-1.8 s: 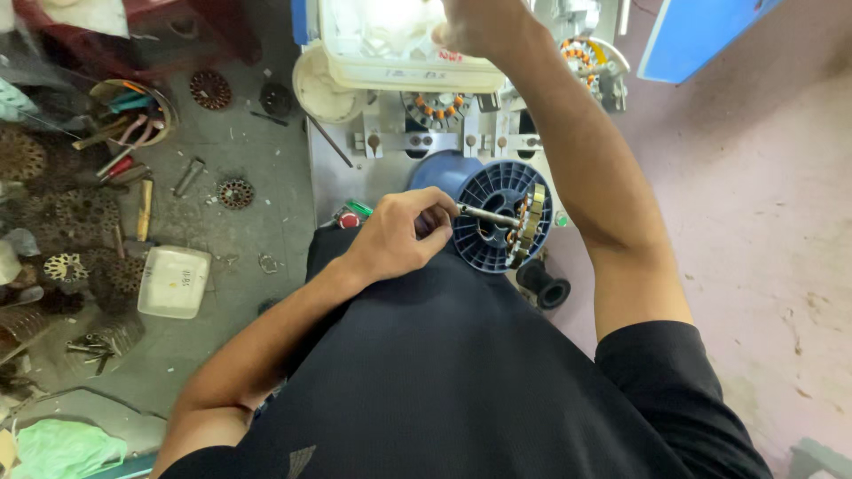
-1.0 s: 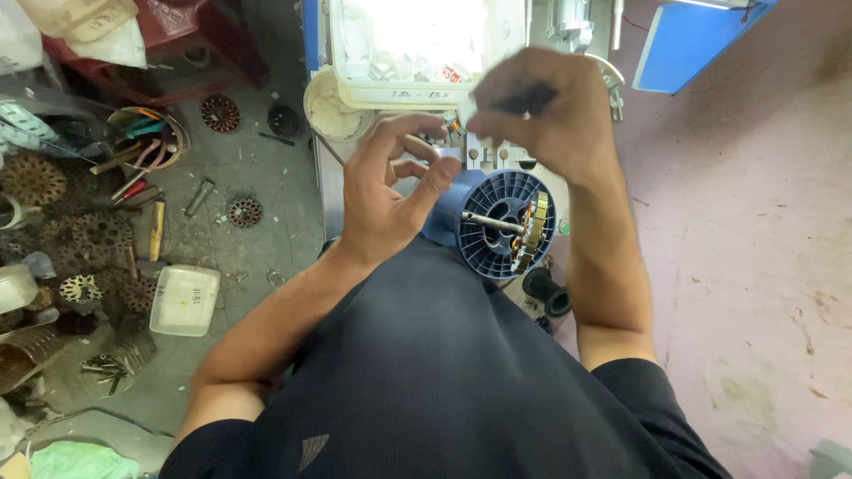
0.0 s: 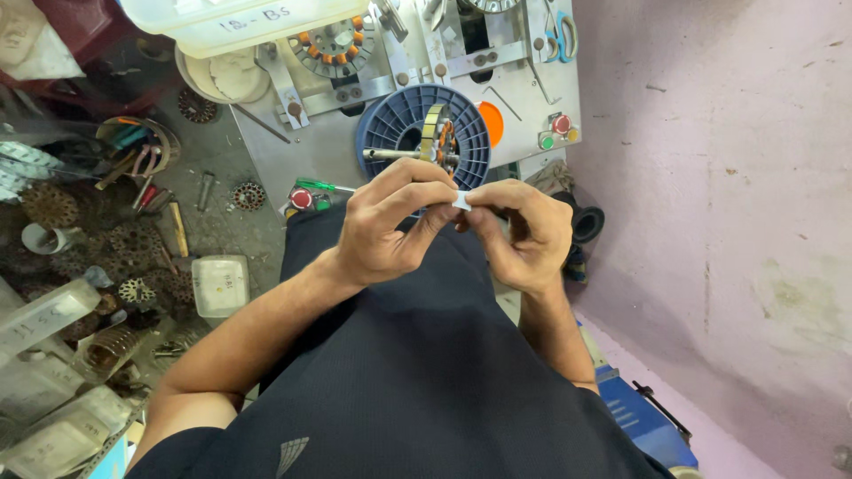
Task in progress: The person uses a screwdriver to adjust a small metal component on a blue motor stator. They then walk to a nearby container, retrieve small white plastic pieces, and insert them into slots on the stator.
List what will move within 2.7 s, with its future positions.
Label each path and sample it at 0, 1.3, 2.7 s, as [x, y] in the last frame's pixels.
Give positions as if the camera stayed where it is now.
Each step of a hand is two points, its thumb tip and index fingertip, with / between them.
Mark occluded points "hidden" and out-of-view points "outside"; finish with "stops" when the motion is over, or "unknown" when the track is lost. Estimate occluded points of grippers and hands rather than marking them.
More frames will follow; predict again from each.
motor stator with metal shaft: [435, 140] [433, 172] [420, 156]
small white plastic piece: [461, 201] [441, 160] hidden
left hand: [459, 205]/[452, 192] [452, 219]/[440, 125] [416, 162]/[420, 149]
right hand: [473, 205]/[475, 196] [449, 170]/[448, 158] [449, 163]/[452, 156]

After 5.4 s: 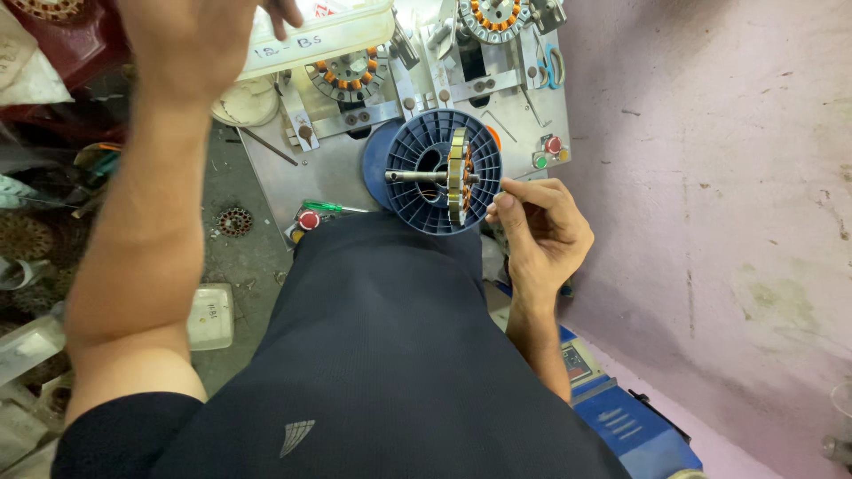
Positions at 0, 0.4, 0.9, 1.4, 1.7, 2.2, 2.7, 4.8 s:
motor stator with metal shaft: [458, 177] [458, 177] [458, 177] [458, 177] [458, 177] [455, 179] [458, 168] [444, 152]
small white plastic piece: hidden [491, 196] [481, 206] [464, 218] [484, 171] [467, 173] [474, 171] hidden
right hand: [502, 193]/[507, 182] [490, 204]/[493, 199] [483, 218]/[492, 205] [463, 226]/[471, 211] [487, 182]/[492, 160] [473, 179]/[472, 167] stops

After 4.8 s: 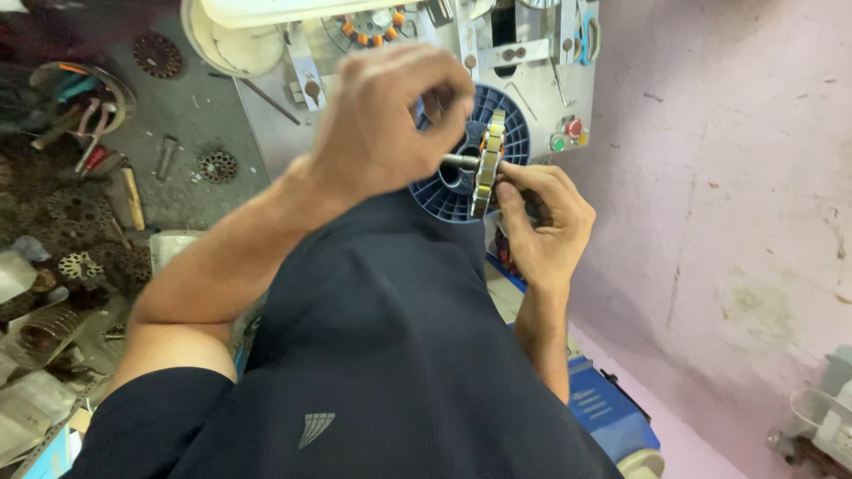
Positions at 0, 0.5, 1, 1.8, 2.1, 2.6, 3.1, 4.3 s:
motor stator with metal shaft: [489, 164] [496, 184] [544, 206] [544, 206] [544, 206] [544, 206] [506, 197] [501, 174]
small white plastic piece: hidden hidden hidden [511, 205] [510, 207] [497, 205] [500, 165] [505, 173]
left hand: [446, 92]/[444, 95] outside unknown
right hand: [504, 184]/[507, 166] [504, 189]/[509, 171] [515, 198]/[525, 184] [516, 203]/[524, 199] [509, 213]/[517, 207] [500, 205]/[509, 190] [507, 173]/[514, 159] [509, 180]/[519, 170]

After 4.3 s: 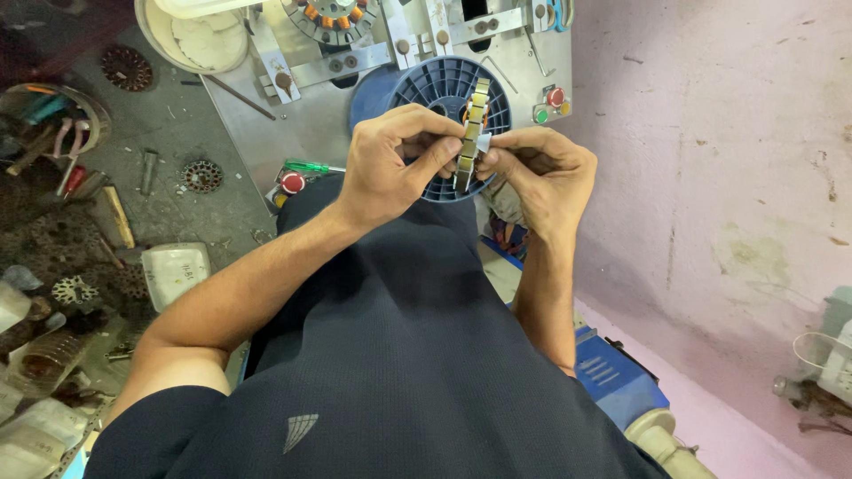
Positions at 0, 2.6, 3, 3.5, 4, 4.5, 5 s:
motor stator with metal shaft: [471, 136] [494, 132] [494, 132] [494, 132] [494, 132] [494, 132] [474, 152]
small white plastic piece: hidden hidden [507, 159] [487, 195] [489, 186] [486, 191] [490, 131]
right hand: [488, 149]/[497, 138] [500, 161]/[506, 144] [527, 159]/[527, 157] [494, 198]/[500, 186] [483, 208]/[501, 189] [483, 193]/[501, 173] [493, 138]/[501, 124]

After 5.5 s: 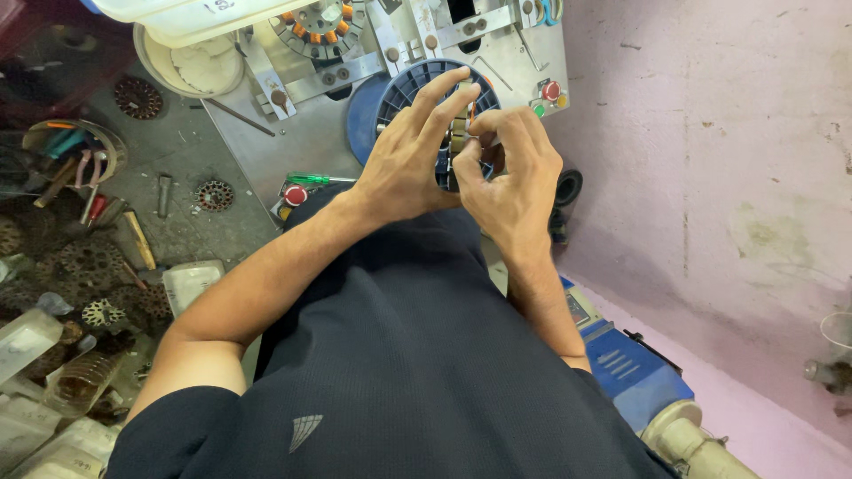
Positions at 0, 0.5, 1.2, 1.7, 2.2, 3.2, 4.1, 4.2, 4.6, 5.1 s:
motor stator with metal shaft: [459, 136] [465, 131] [468, 136] [472, 133] [476, 131] [490, 95] [490, 95] [490, 95] [482, 123] [486, 138]
small white plastic piece: [473, 136] [478, 133] [477, 135] [476, 132] [477, 136] [478, 145] [505, 148] [510, 143] [517, 119] [508, 121]
left hand: [473, 188]/[474, 86] [448, 133]/[450, 120] [453, 140]/[453, 124] [453, 137]/[454, 123] [447, 134]/[450, 125] [466, 151]/[467, 140] [496, 148]/[498, 145] [500, 144]/[501, 143] [516, 155]/[516, 86] [513, 186]/[507, 77]
right hand: [475, 139]/[476, 126] [487, 135]/[495, 126] [486, 137]/[491, 132] [480, 137]/[486, 130] [477, 137]/[481, 130] [484, 151]/[497, 134] [504, 155]/[518, 143] [506, 150]/[522, 135] [520, 130]/[533, 111] [516, 127]/[518, 119]

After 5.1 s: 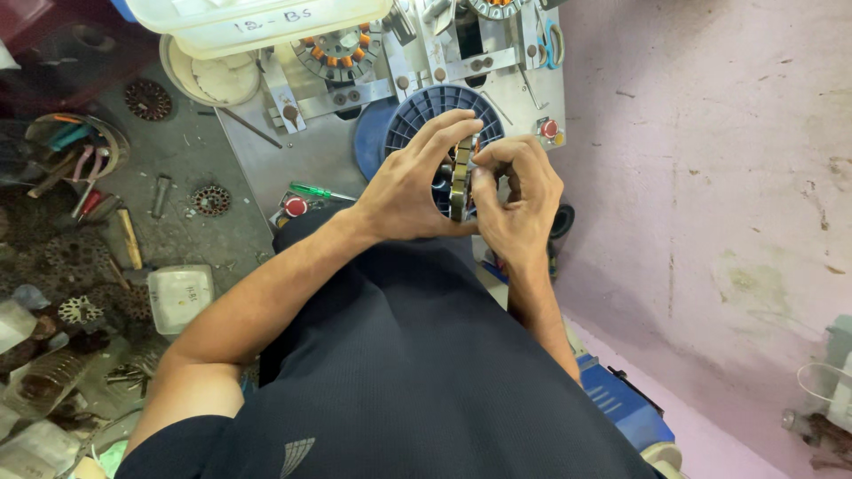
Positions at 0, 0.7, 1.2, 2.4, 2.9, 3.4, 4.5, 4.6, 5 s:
motor stator with metal shaft: [462, 173] [467, 159] [467, 155] [447, 158] [447, 155] [539, 137] stops
small white plastic piece: hidden hidden hidden hidden hidden hidden [495, 180] [495, 178] [472, 195]
left hand: [480, 222]/[474, 120] [474, 213]/[473, 118] [452, 164]/[453, 155] [449, 165]/[447, 161] [432, 119]/[428, 111] unknown
right hand: [484, 167]/[484, 160] [481, 167]/[483, 158] [485, 163]/[490, 153] [478, 162]/[479, 156] [482, 170]/[483, 160] [511, 181]/[515, 173] [498, 191]/[504, 175] [495, 190]/[503, 176] [472, 197]/[483, 183]

